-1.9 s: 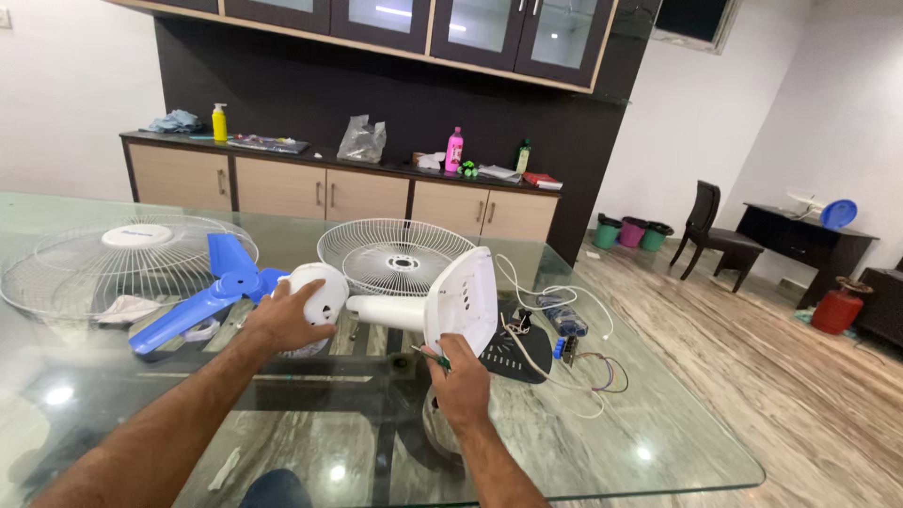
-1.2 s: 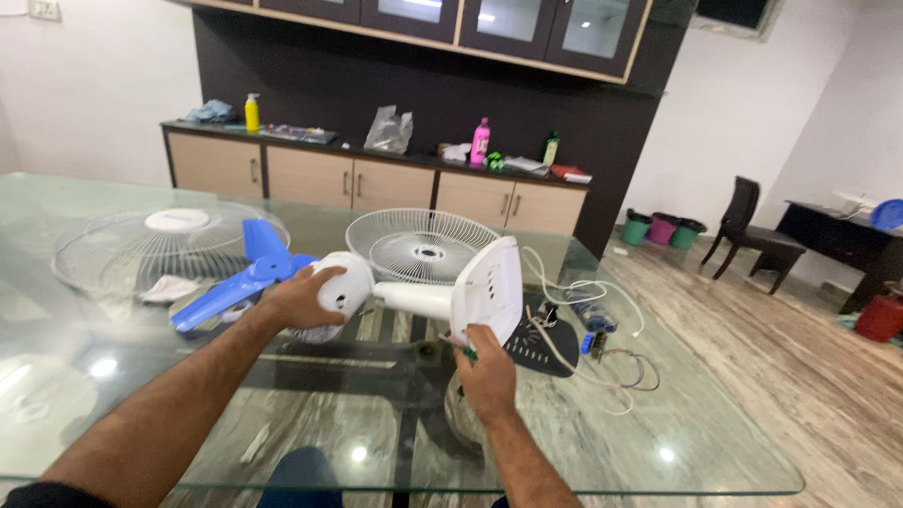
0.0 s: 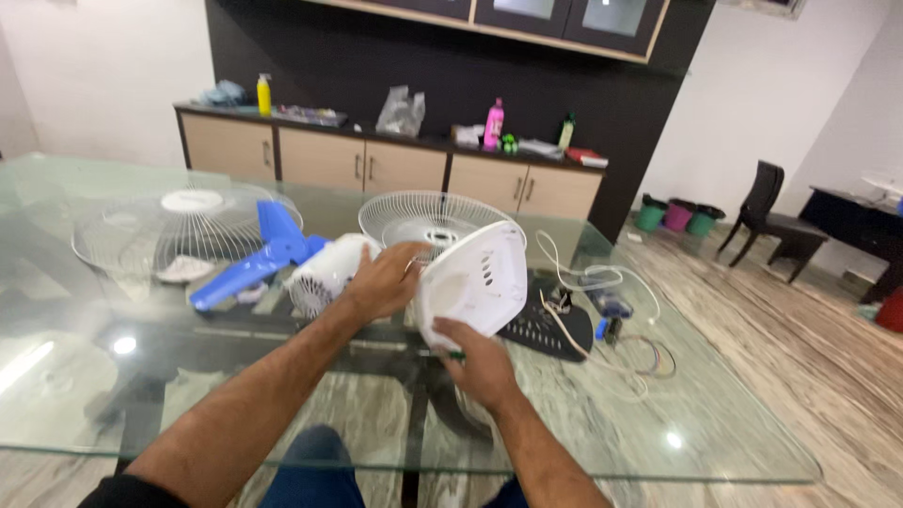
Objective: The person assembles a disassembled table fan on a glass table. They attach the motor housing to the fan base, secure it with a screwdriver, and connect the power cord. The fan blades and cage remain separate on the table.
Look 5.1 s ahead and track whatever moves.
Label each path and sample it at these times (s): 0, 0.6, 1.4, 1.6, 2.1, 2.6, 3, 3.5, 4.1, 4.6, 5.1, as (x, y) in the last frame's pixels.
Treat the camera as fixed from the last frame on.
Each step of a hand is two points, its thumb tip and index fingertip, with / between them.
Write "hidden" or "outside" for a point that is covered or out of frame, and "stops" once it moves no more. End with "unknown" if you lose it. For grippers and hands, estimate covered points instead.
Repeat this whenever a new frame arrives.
white fan body with motor and base: (444, 285) (430, 287) (425, 290) (427, 289) (428, 287) (424, 284) (413, 279) (402, 286) stops
green-handled screwdriver: (453, 354) (472, 338) (489, 314) (472, 324) (472, 336) (481, 327) (514, 328) (522, 320) (518, 317) (494, 246) (490, 238)
left hand: (424, 276)/(426, 251) (404, 274)/(420, 245) (395, 279)/(417, 245) (401, 275)/(422, 240) (448, 358)/(466, 323) (442, 353)/(453, 309) (427, 339)/(440, 305) (408, 330)/(429, 304) (425, 328)/(428, 314) stops
right hand: (440, 354)/(437, 326) (462, 334)/(468, 327) (486, 325)/(490, 310) (475, 338)/(474, 328) (475, 345)/(472, 332) (478, 330)/(480, 323) (512, 342)/(526, 337) (508, 312)/(520, 317) (502, 313)/(513, 313) (489, 248)/(501, 256) (488, 247)/(498, 254)

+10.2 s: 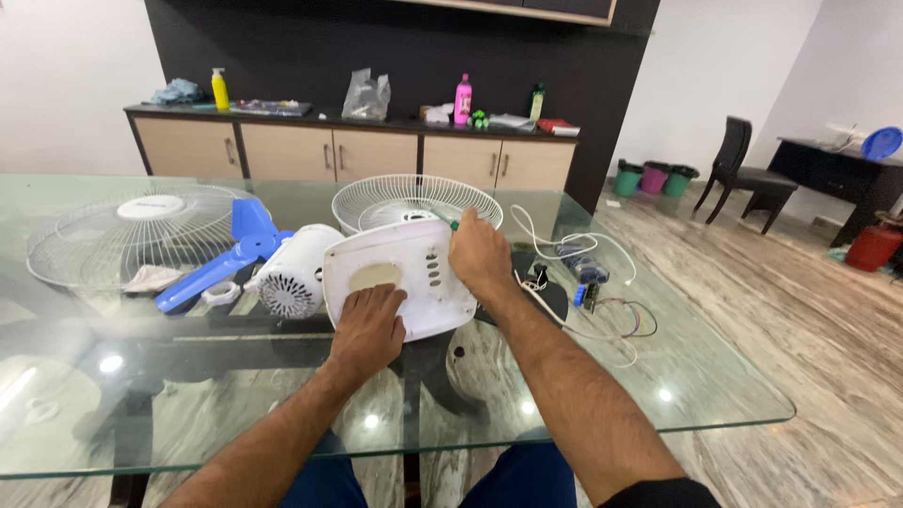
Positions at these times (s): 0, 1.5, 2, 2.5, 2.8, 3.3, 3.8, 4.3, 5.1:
white fan body with motor and base: (378, 274) (373, 282) (400, 281) (382, 287) stops
green-handled screwdriver: (451, 223) (578, 286) (484, 300) (476, 307) stops
left hand: (395, 330)/(400, 302) (393, 331)/(396, 302) (390, 303)/(392, 290) (337, 268)/(341, 256) (339, 267)/(340, 259) (342, 262)/(340, 256) (345, 261)/(343, 250) (349, 261)/(342, 251) (328, 260)/(324, 254)
right hand: (458, 233)/(468, 228) (567, 276)/(574, 287) (470, 297)/(485, 295) (470, 306)/(480, 306) stops

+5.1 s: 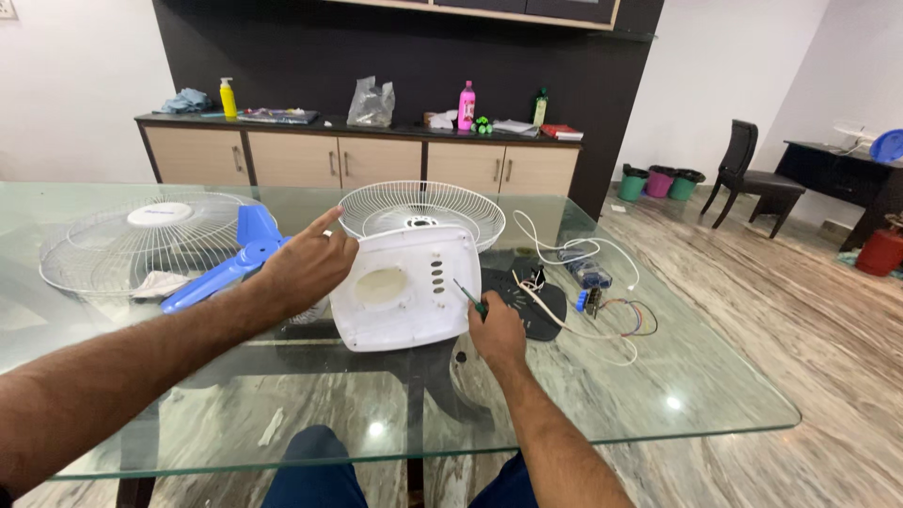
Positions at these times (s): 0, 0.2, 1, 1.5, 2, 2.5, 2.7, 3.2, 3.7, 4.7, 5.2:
white fan body with motor and base: (384, 285) (382, 284) (369, 283) (372, 290) (400, 280) (406, 268) (407, 267) (407, 266) (406, 270) (403, 265) (402, 259)
green-handled screwdriver: (477, 305) (475, 303) (461, 310) (464, 318) (456, 283) (414, 290) (413, 288) (414, 285) (410, 286) (395, 279) (392, 272)
left hand: (328, 257)/(324, 251) (323, 261)/(325, 246) (320, 254)/(307, 251) (335, 256)/(326, 240) (372, 281)/(379, 238) (386, 282)/(390, 241) (386, 282)/(389, 242) (388, 283)/(391, 242) (388, 283)/(391, 242) stops
right hand: (470, 305)/(480, 308) (471, 306)/(479, 307) (454, 318)/(466, 316) (459, 320)/(472, 320) (453, 277)/(456, 265) (410, 289)/(412, 285) (412, 290)/(413, 287) (410, 283)/(412, 289) (409, 281)/(412, 291) (396, 285)/(410, 293) (398, 273)/(404, 288)

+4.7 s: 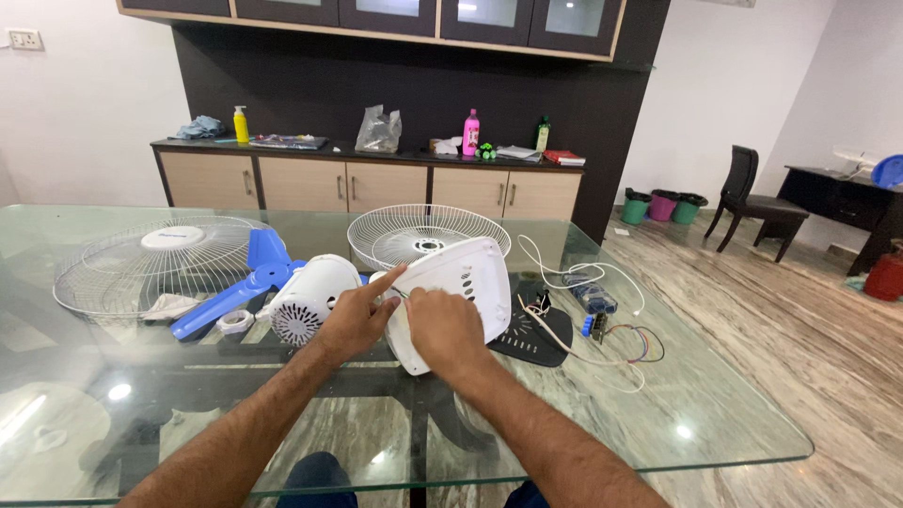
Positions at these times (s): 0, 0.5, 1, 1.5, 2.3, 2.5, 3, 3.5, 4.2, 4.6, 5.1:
green-handled screwdriver: (406, 298) (403, 291) (415, 298) (414, 303) (412, 299) (411, 301) (408, 296) (404, 294) (401, 289) (431, 319) (392, 296)
left hand: (398, 302)/(402, 261) (404, 300)/(408, 257) (392, 289)/(394, 273) stops

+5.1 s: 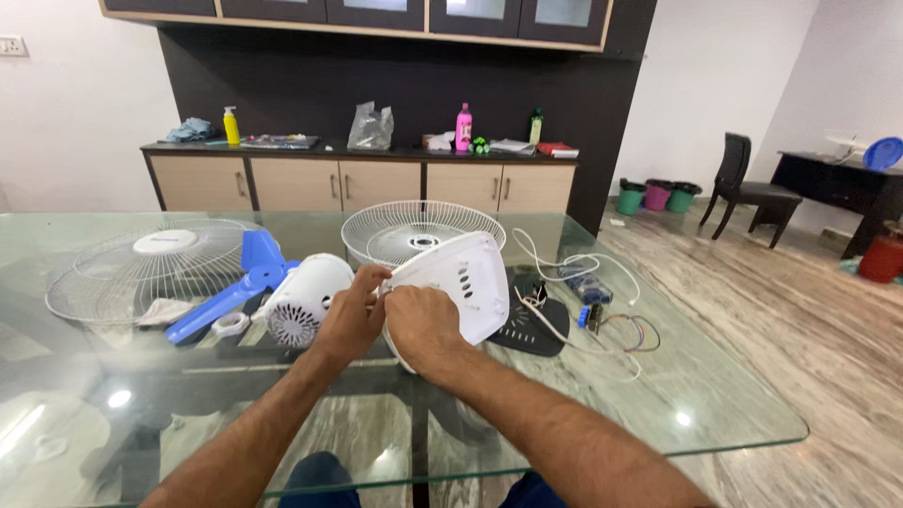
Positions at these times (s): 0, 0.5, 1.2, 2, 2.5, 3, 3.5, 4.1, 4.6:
green-handled screwdriver: (387, 292) (408, 304) (404, 296) (400, 294) (393, 293) (428, 314) (393, 292) (390, 293) (392, 280)
right hand: (397, 314)/(402, 315) (401, 294)/(399, 310) (400, 296)/(399, 313) (396, 296)/(395, 311) (402, 308)/(406, 306) (403, 298)/(397, 311) (400, 310)/(407, 312) (401, 306)/(407, 305) (392, 278)/(399, 289)

